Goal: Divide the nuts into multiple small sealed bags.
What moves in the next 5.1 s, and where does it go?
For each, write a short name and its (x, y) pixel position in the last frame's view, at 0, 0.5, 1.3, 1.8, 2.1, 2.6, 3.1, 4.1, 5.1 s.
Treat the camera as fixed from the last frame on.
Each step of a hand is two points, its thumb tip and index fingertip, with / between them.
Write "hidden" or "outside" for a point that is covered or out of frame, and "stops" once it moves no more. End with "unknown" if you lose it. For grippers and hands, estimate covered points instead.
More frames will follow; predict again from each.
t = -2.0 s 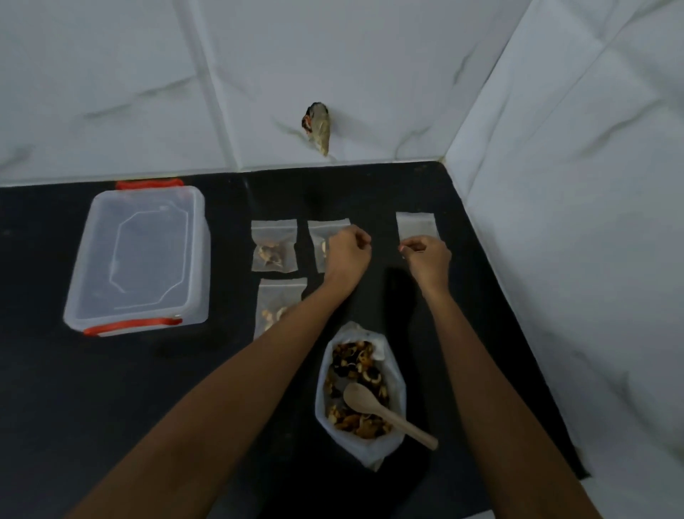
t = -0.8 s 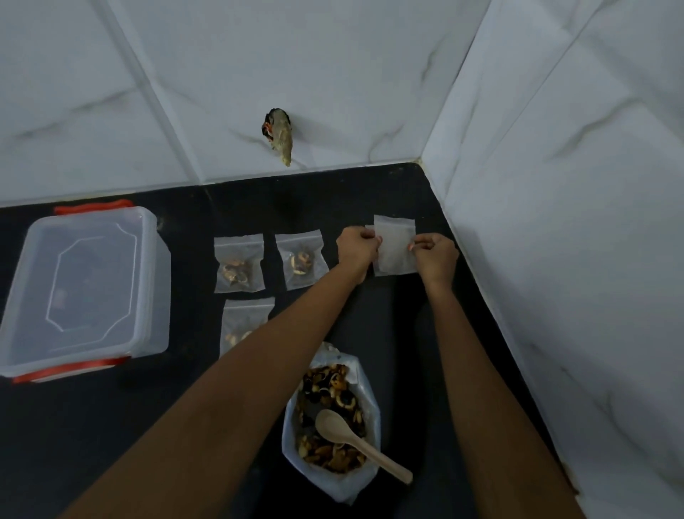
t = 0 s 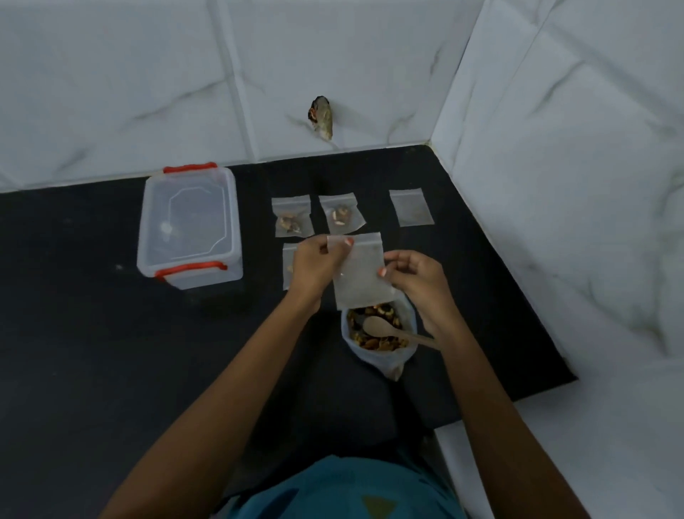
small clear zip bag: (359, 272) (311, 346) (317, 334) (326, 341) (329, 334) (329, 325) (328, 332) (330, 349) (349, 379)
left hand: (349, 239)/(351, 239) (320, 303)/(309, 279) (319, 320)/(321, 324) (317, 330)/(311, 333) (328, 333)/(317, 336) (351, 354)/(335, 292) (356, 344)/(337, 302) (340, 361)/(346, 331) (359, 392)/(367, 365)
right hand: (378, 269)/(380, 255) (332, 316)/(330, 297) (317, 328)/(317, 326) (346, 309)/(345, 304) (344, 320)/(342, 301) (348, 319)/(348, 307) (345, 323)/(344, 316) (407, 321)/(406, 313) (416, 320)/(411, 319)

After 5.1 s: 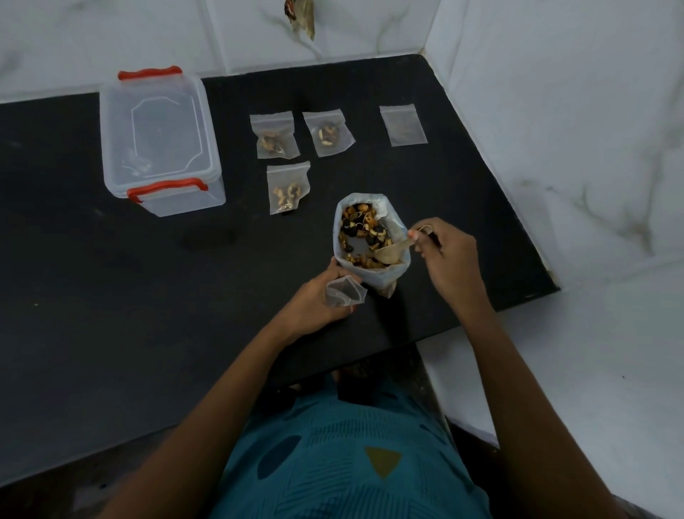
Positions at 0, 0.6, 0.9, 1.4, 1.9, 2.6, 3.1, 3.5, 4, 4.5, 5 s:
small clear zip bag: (344, 292) (344, 291) (343, 290) (341, 288) (338, 286) (328, 252) (330, 238) (327, 236) (314, 249) (320, 268) (323, 269)
wooden spoon: (402, 246) (395, 253) (388, 252) (389, 255) (391, 256) (374, 226) (341, 237) (342, 226) (390, 218) (371, 243) (372, 247)
left hand: (354, 306)/(362, 279) (356, 302)/(362, 274) (355, 301)/(361, 273) (352, 300)/(359, 274) (350, 298)/(356, 269) (350, 265)/(332, 224) (360, 251)/(337, 218) (345, 246)/(332, 213) (331, 256)/(320, 221) (335, 276)/(333, 246) (338, 276)/(336, 249)
right hand: (412, 231)/(406, 231) (419, 232)/(410, 241) (414, 237)/(405, 244) (417, 238)/(406, 245) (422, 241)/(411, 248) (417, 206)/(403, 215) (345, 233)/(338, 223) (362, 223)/(356, 215) (424, 210)/(414, 207) (383, 236)/(377, 238) (395, 229)/(387, 240)

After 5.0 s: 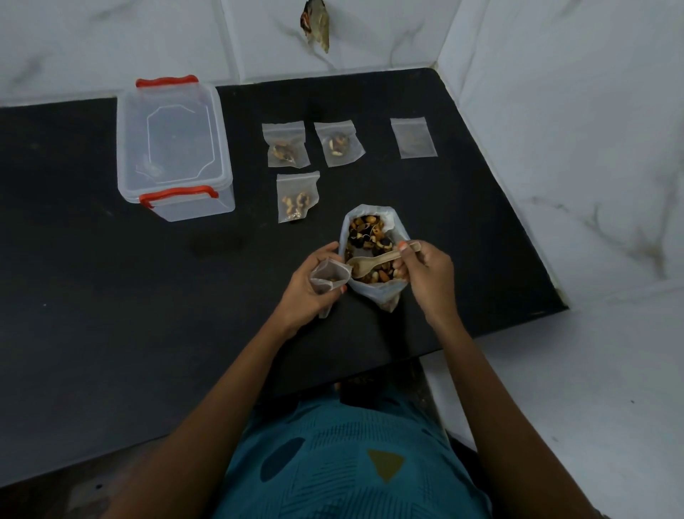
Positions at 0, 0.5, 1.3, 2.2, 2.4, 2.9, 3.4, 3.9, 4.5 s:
small clear zip bag: (329, 279) (333, 277) (329, 270) (327, 259) (324, 268) (327, 277) stops
wooden spoon: (379, 260) (383, 264) (398, 253) (392, 243) (404, 260) (388, 263) (379, 267) (381, 268) (388, 269)
left hand: (344, 287)/(343, 260) (349, 285)/(349, 259) (347, 281)/(338, 248) (346, 269)/(333, 232) (340, 278)/(331, 246) (342, 285)/(335, 254) stops
right hand: (403, 242)/(394, 253) (408, 247)/(397, 257) (437, 238)/(427, 240) (426, 230)/(418, 225) (427, 245)/(419, 241) (401, 254)/(397, 250) (395, 256)/(389, 266) (397, 257)/(391, 269) (419, 257)/(411, 263)

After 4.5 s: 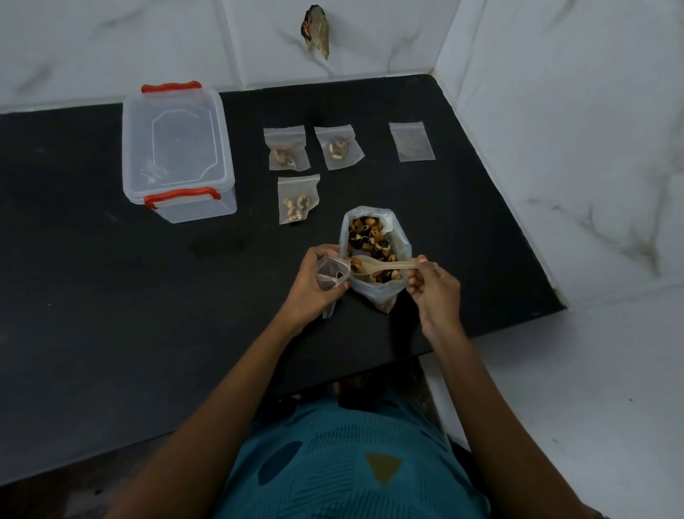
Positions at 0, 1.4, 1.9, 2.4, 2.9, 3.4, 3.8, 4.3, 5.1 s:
small clear zip bag: (332, 276) (329, 247) (331, 249) (343, 236) (361, 238) (353, 234) (351, 216) (351, 208) (355, 204)
wooden spoon: (387, 265) (383, 222) (398, 256) (399, 262) stops
left hand: (347, 282)/(338, 255) (347, 257)/(332, 217) (351, 259)/(336, 221) (364, 244)/(346, 201) (342, 223)/(350, 199) (335, 211)/(329, 187) (331, 189)/(313, 153) (332, 172)/(315, 135) (332, 165)/(316, 127)
right hand: (418, 257)/(410, 263) (423, 216)/(412, 215) (412, 259)/(412, 252) (351, 267)/(360, 235) (372, 234)/(370, 216) (371, 217)/(364, 208) (369, 189)/(371, 167) (362, 174)/(357, 167) (363, 182)/(367, 182)

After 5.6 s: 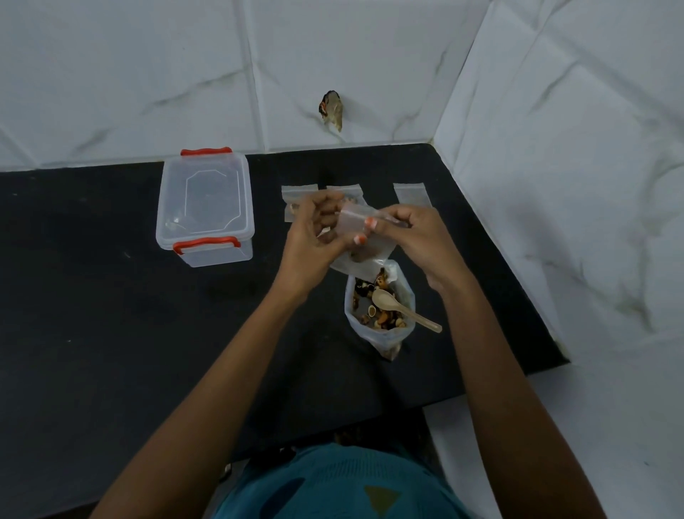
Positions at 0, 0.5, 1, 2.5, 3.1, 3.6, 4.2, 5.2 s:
small clear zip bag: (366, 241) (378, 235) (366, 249) (367, 243) (364, 243) (384, 242) (388, 244) (378, 252)
left hand: (361, 237)/(344, 196) (351, 256)/(349, 217) (351, 224)/(357, 221) (366, 221)/(367, 215) (364, 217)/(367, 207) (369, 223)/(375, 214) (363, 224)/(371, 211) (361, 223)/(370, 216)
right hand: (366, 220)/(363, 222) (378, 218)/(377, 222) (366, 226)/(368, 220) (383, 225)/(382, 216) (385, 224)/(376, 215) (395, 223)/(388, 218) (393, 222)/(388, 214) (384, 230)/(383, 220)

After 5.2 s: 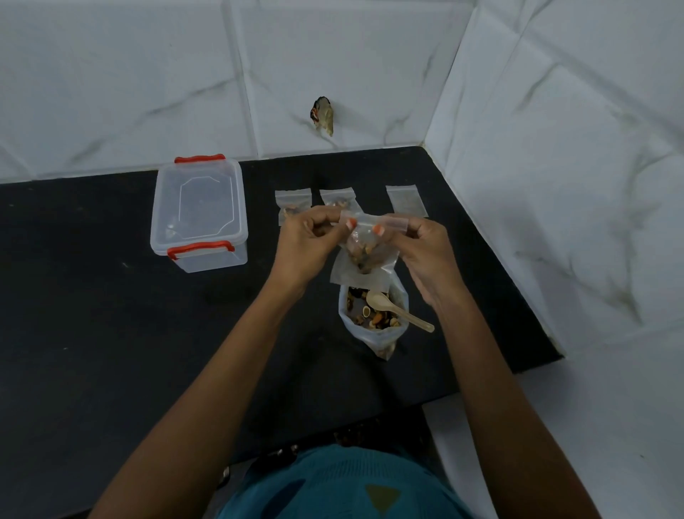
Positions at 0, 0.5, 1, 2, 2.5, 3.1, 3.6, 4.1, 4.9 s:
small clear zip bag: (367, 250) (365, 241) (379, 204) (371, 238) stops
small clear zip bag: (406, 201) (406, 201) (406, 201) (406, 201) (406, 201) (405, 202) (398, 197) (344, 254) (332, 292)
left hand: (350, 224)/(359, 216) (364, 218)/(366, 211) (361, 188)/(363, 187) (356, 233)/(350, 222) (375, 198)/(375, 194) (393, 200)/(385, 190) (387, 178)/(385, 186) (330, 233)/(332, 231) (321, 279)/(320, 280)
right hand: (373, 230)/(371, 221) (373, 221)/(371, 214) (392, 187)/(393, 186) (383, 222)/(381, 223) (413, 202)/(413, 196) (415, 202)/(419, 197) (411, 194)/(415, 183) (364, 245)/(368, 240) (328, 285)/(331, 284)

